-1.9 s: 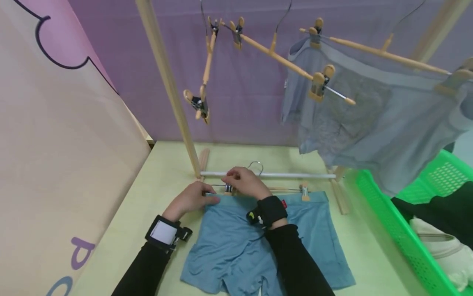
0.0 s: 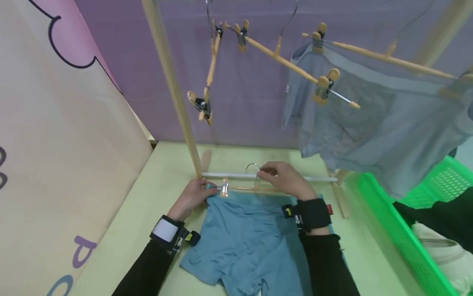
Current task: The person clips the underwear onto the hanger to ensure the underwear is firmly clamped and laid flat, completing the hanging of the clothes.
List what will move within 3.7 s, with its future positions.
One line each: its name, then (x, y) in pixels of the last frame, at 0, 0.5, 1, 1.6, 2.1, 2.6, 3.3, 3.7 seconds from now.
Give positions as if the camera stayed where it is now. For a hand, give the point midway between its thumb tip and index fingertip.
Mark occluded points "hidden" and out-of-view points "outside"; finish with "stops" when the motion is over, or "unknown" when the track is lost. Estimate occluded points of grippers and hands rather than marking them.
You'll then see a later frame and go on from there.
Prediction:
teal boxer shorts: (260, 240) (262, 240) (262, 239) (262, 235) (265, 232) (274, 213) (296, 176) (312, 156)
wooden clip hanger: (257, 189) (259, 189) (259, 190) (262, 185) (264, 182) (276, 163) (300, 132) (319, 113)
left hand: (218, 190) (220, 189) (211, 182) (189, 145) (198, 151) stops
right hand: (259, 173) (298, 193) (302, 199) (305, 189) (302, 178) (315, 162) (342, 143) (364, 136)

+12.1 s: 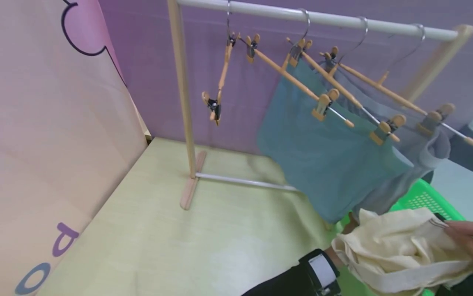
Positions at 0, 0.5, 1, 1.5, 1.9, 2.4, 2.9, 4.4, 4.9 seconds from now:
cream boxer shorts: hidden (373, 256) (340, 254) (320, 256) (288, 247) (277, 210) (265, 215) (257, 249) (256, 248)

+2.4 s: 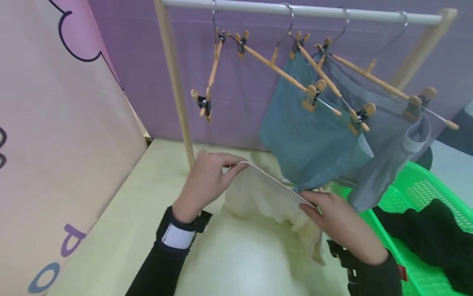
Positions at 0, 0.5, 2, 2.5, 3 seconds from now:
cream boxer shorts: (273, 201) (261, 207) (257, 241) stops
left hand: (249, 165) (201, 169) (212, 192) (199, 172) (193, 140)
right hand: (301, 208) (325, 218) unknown

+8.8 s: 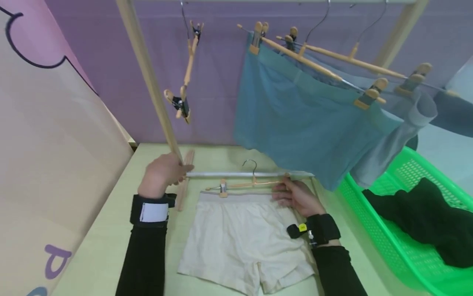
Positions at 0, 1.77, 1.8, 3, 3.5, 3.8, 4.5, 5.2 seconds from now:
cream boxer shorts: (246, 240) hidden hidden (262, 239) stops
wooden clip hanger: (254, 185) (235, 186) (235, 186) (248, 192) (249, 193) (247, 189) stops
left hand: (191, 172) (271, 186) (273, 187) (281, 185) (281, 182) (285, 177) (282, 175) (280, 179)

